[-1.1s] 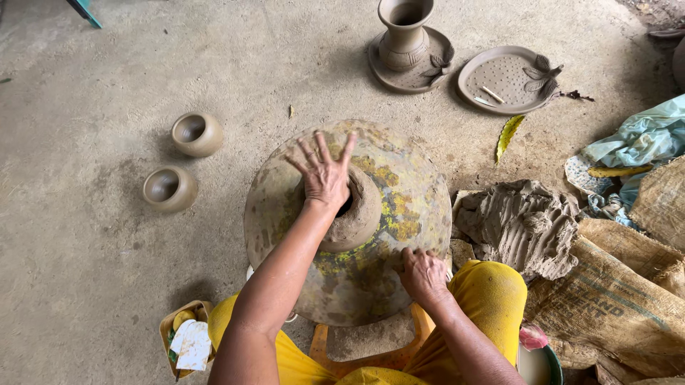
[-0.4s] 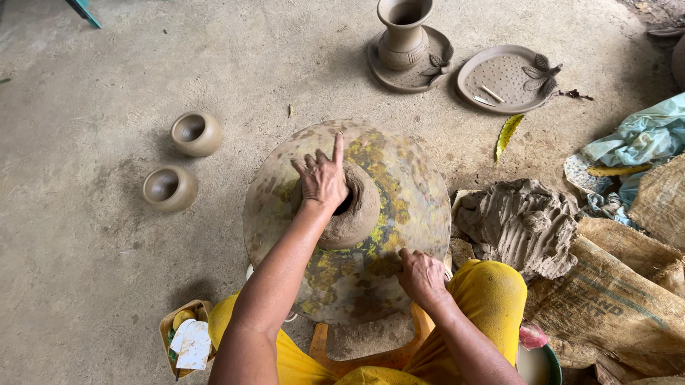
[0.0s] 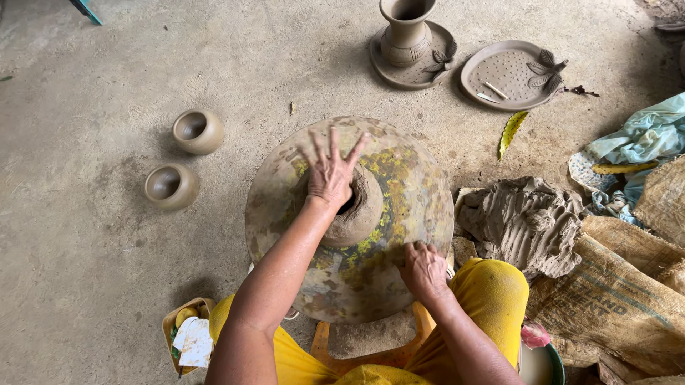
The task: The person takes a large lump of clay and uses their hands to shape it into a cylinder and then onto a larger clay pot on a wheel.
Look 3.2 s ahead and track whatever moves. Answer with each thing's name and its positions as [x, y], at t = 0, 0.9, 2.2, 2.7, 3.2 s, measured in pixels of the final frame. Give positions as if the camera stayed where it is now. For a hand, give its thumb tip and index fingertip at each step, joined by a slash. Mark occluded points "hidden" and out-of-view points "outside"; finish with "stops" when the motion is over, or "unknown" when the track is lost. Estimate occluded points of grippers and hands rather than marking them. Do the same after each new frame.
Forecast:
left hand: [340, 168]/[359, 132] [336, 171]/[342, 130] [339, 170]/[351, 125] [335, 165]/[347, 127] [326, 171]/[335, 132]
right hand: [401, 261]/[410, 246] [398, 256]/[409, 245] [395, 261]/[410, 252] [402, 266]/[414, 249] [387, 272]/[401, 263]

